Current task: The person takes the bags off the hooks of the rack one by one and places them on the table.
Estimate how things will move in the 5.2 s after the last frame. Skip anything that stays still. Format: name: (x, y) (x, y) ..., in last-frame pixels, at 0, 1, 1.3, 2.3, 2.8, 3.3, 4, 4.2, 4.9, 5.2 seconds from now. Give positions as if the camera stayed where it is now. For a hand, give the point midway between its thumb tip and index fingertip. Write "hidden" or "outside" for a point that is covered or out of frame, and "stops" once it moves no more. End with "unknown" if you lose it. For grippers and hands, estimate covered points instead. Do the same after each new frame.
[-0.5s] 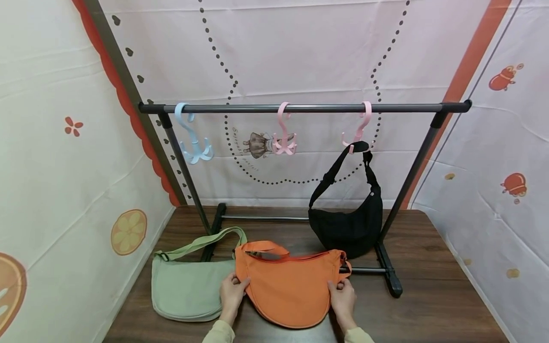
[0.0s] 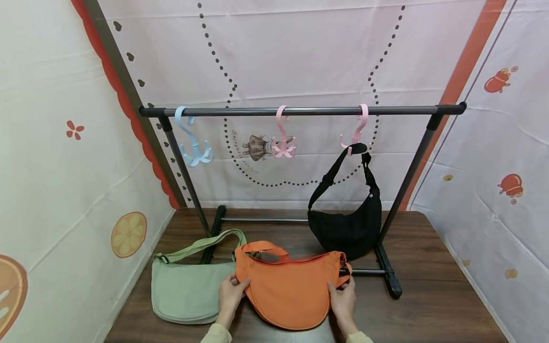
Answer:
left hand: (242, 278) (290, 225) (314, 210) (371, 124) (365, 115) stops
right hand: (339, 280) (346, 270) (349, 269) (351, 271) (349, 275) (349, 257) (359, 193) (362, 176) (363, 150) (367, 148)

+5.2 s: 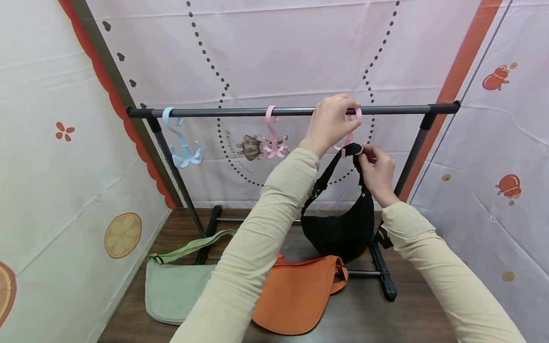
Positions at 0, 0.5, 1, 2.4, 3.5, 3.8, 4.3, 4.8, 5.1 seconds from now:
black shoulder bag: (340, 234) (343, 236) (345, 238) (343, 240) (337, 243) (338, 244) (336, 246) (330, 247) (319, 239)
left hand: (357, 112) (357, 112) (357, 111) (356, 102) (303, 233) (304, 248) (295, 247) (283, 244) (279, 240)
right hand: (360, 149) (366, 130) (367, 125) (383, 105) (377, 100) (374, 103) (380, 111) (372, 164) (362, 184)

